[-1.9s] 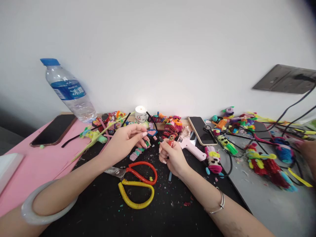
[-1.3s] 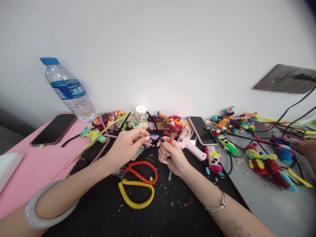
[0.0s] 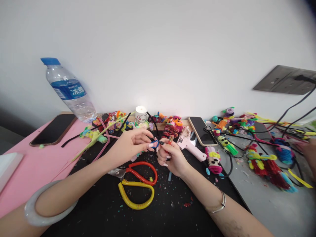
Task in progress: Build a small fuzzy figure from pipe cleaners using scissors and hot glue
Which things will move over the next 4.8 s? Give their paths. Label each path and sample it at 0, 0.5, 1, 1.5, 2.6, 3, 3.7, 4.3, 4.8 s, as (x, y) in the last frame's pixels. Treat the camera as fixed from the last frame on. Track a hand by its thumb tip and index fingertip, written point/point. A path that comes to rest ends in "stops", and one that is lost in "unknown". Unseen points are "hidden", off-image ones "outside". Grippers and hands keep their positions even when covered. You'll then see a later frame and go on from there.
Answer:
small blue and pink pipe cleaner piece: (155, 144) (154, 145) (153, 146) (154, 146) (151, 139) (152, 141) (155, 139) stops
left hand: (155, 144)/(153, 139) (154, 145)/(155, 143) (154, 146)/(155, 146) (153, 145)/(154, 146) (150, 138)/(148, 135) (148, 141)/(150, 137) (151, 139)/(153, 138) (150, 142)/(154, 143) (150, 143)/(154, 146)
right hand: (161, 143)/(162, 148) (160, 144)/(163, 147) (160, 145)/(163, 149) (160, 146)/(162, 149) (160, 145)/(161, 140) stops

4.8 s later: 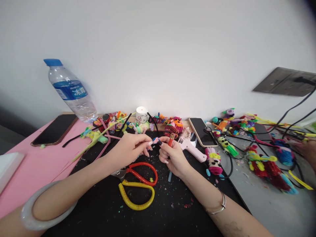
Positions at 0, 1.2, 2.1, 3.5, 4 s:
red lighter: (170, 143) (165, 148) stops
right hand: (160, 142)/(161, 140) (169, 136)/(165, 155) (164, 136)/(164, 154) stops

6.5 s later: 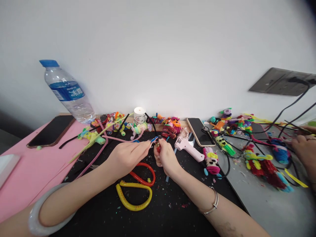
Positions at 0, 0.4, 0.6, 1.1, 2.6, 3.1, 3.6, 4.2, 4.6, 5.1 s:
red lighter: (159, 148) (159, 148) (159, 148) (158, 148) (158, 149) (157, 150) (161, 147) (158, 145) (152, 153) (154, 160)
small blue and pink pipe cleaner piece: (155, 139) (155, 139) (155, 139) (155, 139) (156, 140) (155, 140) (155, 140) (144, 128) (142, 145) (141, 150)
left hand: (147, 149)/(151, 146) (148, 150)/(151, 146) (148, 149)/(152, 146) (148, 149)/(151, 146) (148, 151)/(153, 146) (147, 151)/(153, 146) (147, 149)/(153, 146) (139, 131)/(142, 133) (137, 146)/(140, 147) (136, 152)/(139, 153)
right hand: (159, 138)/(159, 155) (159, 137)/(159, 155) (158, 138)/(159, 156) (158, 139)/(158, 155) (158, 139)/(159, 156) (157, 141)/(158, 157) (162, 137)/(161, 155) (158, 149)/(155, 146) (160, 157)/(150, 148) (172, 154)/(168, 147)

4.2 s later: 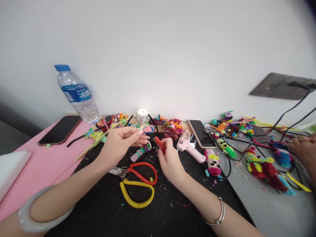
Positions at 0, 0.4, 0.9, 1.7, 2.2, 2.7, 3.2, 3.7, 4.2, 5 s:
red lighter: (160, 145) (155, 153) (157, 159) stops
small blue and pink pipe cleaner piece: (148, 129) (146, 145) (145, 149) (156, 153) (164, 148) (163, 148) (163, 148) (157, 154) (153, 159) (151, 148)
green and pink pipe cleaner figure: (141, 151) (141, 151) (141, 151) (141, 151) (141, 151) (141, 151) (141, 151) (139, 151) (135, 140) (138, 135)
left hand: (143, 131)/(146, 133) (141, 146)/(143, 147) (140, 151)/(143, 153) (134, 147)/(138, 149) (135, 150)/(133, 150) (128, 144)/(132, 141) (133, 147)/(134, 143) (137, 156)/(137, 152) (135, 147)/(131, 149) (134, 144)/(137, 145)
right hand: (160, 149)/(158, 146) (163, 157)/(153, 148) (175, 154)/(171, 147) (162, 156)/(161, 155) (170, 151)/(168, 149) (168, 151)/(167, 150) (169, 151)/(167, 150) (165, 156)/(162, 154) (162, 162)/(158, 160) (161, 152)/(154, 149)

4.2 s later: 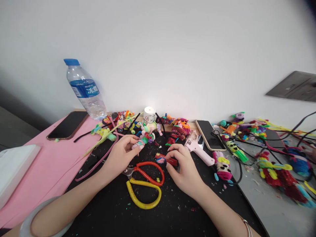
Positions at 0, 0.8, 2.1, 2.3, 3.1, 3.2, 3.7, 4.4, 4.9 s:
small blue and pink pipe cleaner piece: (160, 160) (158, 148) (161, 155) (157, 159) (156, 159) (156, 159) (157, 157) (155, 160) (157, 157)
green and pink pipe cleaner figure: (145, 140) (148, 135) (151, 140) (156, 147) (160, 152) stops
left hand: (143, 146)/(138, 148) (142, 143)/(144, 144) (153, 154)/(148, 150) (158, 162)/(151, 152) (160, 167)/(156, 155) (160, 167)/(156, 155) (160, 165)/(156, 154) (160, 168)/(158, 157) (160, 163)/(158, 154)
right hand: (169, 163)/(166, 161) (169, 153)/(162, 149) (168, 158)/(166, 156) (164, 161)/(162, 159) (163, 161)/(162, 161) (163, 162)/(162, 161) (163, 161)/(164, 159) (163, 161)/(167, 157) (163, 159)/(167, 157)

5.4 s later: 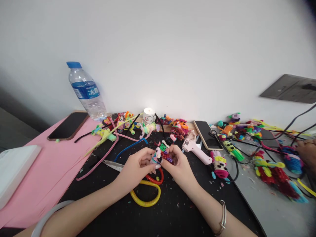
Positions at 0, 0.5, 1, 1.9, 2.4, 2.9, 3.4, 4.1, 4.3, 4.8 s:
small blue and pink pipe cleaner piece: (157, 157) (160, 156) (157, 156) (160, 153) (159, 153) (162, 151) (175, 146) (171, 148) (169, 148) (167, 145)
green and pink pipe cleaner figure: (161, 153) (162, 152) (160, 148) (158, 146) (147, 137) stops
left hand: (160, 165)/(158, 158) (160, 161)/(159, 156) (158, 158)/(158, 155) (158, 160)/(157, 151) (149, 148)/(146, 142) stops
right hand: (163, 160)/(167, 156) (164, 159)/(166, 153) (164, 160)/(162, 153) (164, 157)/(165, 155) (168, 155)/(165, 155) (170, 154)/(166, 151) (180, 146)/(173, 143) (176, 146)/(175, 141) (177, 147)/(174, 141) (186, 145)/(174, 139)

